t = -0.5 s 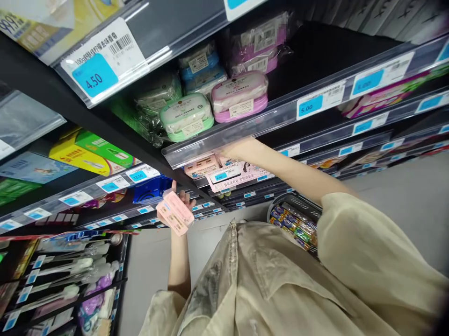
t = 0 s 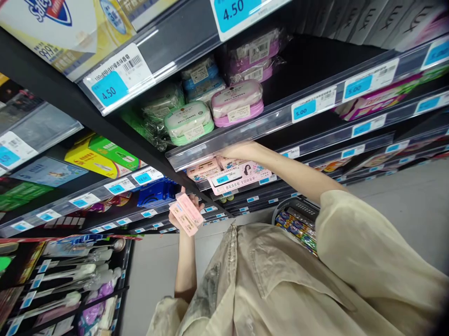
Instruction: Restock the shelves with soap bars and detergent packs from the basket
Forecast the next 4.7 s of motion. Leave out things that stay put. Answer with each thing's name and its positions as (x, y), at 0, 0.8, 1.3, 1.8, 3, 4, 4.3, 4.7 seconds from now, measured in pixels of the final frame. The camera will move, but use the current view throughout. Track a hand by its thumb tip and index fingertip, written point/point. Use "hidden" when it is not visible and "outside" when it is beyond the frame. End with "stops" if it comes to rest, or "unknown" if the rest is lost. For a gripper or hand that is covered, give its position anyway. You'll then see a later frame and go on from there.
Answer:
pink wrapped soap bar: (183, 219) (184, 222) (199, 225) (208, 217) (209, 220) (211, 225) (221, 212) (230, 197)
pink wrapped soap bar: (190, 209) (191, 210) (204, 210) (220, 215) (256, 206) (240, 231) (240, 225) (240, 220)
pink wrapped soap bar: hidden (230, 162) (236, 156) stops
left hand: (172, 208)/(185, 186) (169, 211)/(181, 187) (186, 214)/(198, 200) (214, 211)/(193, 208) (206, 218)/(208, 216) (211, 249)/(208, 215) (218, 235)/(211, 204) (221, 207)/(227, 189)

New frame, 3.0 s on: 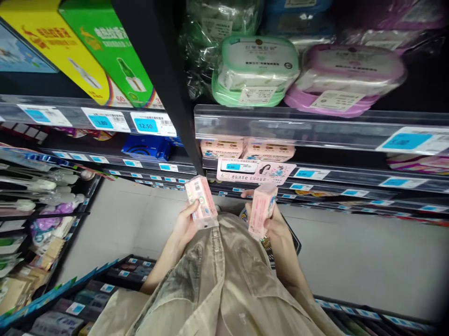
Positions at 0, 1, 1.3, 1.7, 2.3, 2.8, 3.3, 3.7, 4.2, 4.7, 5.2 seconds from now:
pink wrapped soap bar: (201, 201) (205, 210) (220, 201) (242, 193) (238, 149) (226, 147) stops
pink wrapped soap bar: (261, 211) (231, 226) (235, 222) (241, 220) (256, 214) (250, 214) (252, 211) (297, 185) (296, 158) (297, 151) (284, 148)
left hand: (200, 199)/(200, 196) (197, 234)/(206, 200) (208, 222)/(212, 188) (225, 198)/(243, 184) (233, 160)/(248, 148) (223, 155)/(235, 143) (218, 153)/(230, 137) (224, 156)/(229, 138) stops
right hand: (262, 221)/(246, 195) (233, 251)/(217, 207) (223, 250)/(226, 204) (222, 240)/(237, 205) (237, 230)/(249, 199) (232, 230)/(245, 195) (234, 225)/(247, 197) (270, 194)/(301, 171) (290, 163)/(298, 151) (281, 154)/(304, 144) (277, 149)/(287, 143)

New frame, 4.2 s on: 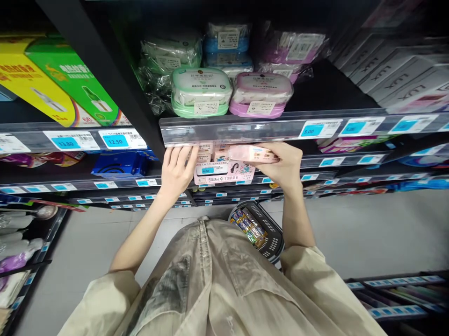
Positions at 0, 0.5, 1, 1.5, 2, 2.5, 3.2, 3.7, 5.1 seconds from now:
pink wrapped soap bar: (253, 154) (254, 149) (244, 147) (240, 147) (236, 147) (234, 149) (231, 147) (233, 147) (236, 142)
left hand: (194, 161)/(198, 145) (196, 160)/(198, 146) (196, 159)/(197, 146) (196, 160)/(199, 147) (196, 158)/(199, 146) (199, 158)/(197, 146) (200, 158)/(194, 146) (198, 157)/(196, 142) (184, 237)/(190, 233)
right hand: (249, 158)/(253, 148) (242, 153)/(257, 143) (237, 149)/(245, 144) (228, 147)/(239, 137) (222, 147)/(230, 143) (224, 148)/(231, 143) (237, 140)/(235, 139) (232, 148)/(238, 141) (235, 236)/(240, 238)

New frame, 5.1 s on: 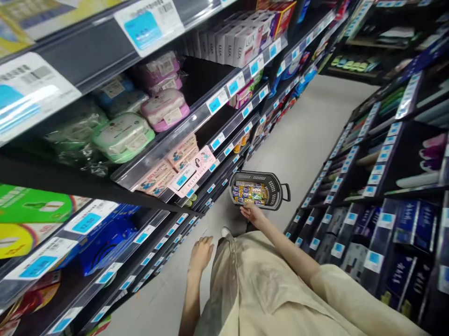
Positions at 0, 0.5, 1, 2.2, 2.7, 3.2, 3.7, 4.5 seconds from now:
yellow and blue laundry soap bar: hidden hidden hidden (267, 193) (266, 196) (266, 195) (271, 188) (283, 198)
left hand: (212, 244)/(214, 237) (240, 218)/(242, 218) (273, 220)/(270, 220) (272, 230)/(263, 222) (271, 235)/(263, 221) (269, 230)/(263, 217) (275, 231)/(267, 227) (273, 190)/(272, 195)

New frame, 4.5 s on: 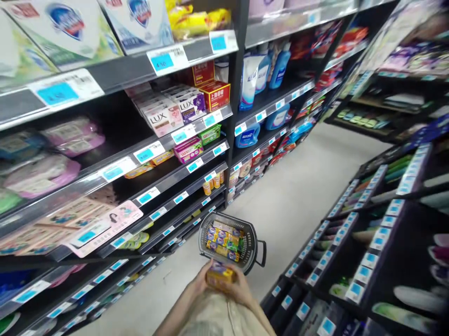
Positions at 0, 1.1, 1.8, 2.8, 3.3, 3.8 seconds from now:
yellow and blue laundry soap bar: (221, 276) (215, 271) (214, 275) (214, 269) (193, 253) (171, 188)
left hand: (214, 260)/(218, 264) (216, 284)/(210, 259) (205, 281)/(207, 273) (214, 272)/(210, 255) (189, 246)/(189, 246) (170, 184)/(169, 182)
right hand: (221, 281)/(224, 266) (215, 287)/(221, 251) (209, 304)/(221, 261) (220, 271)/(222, 260) (217, 272)/(216, 254) (232, 302)/(229, 300)

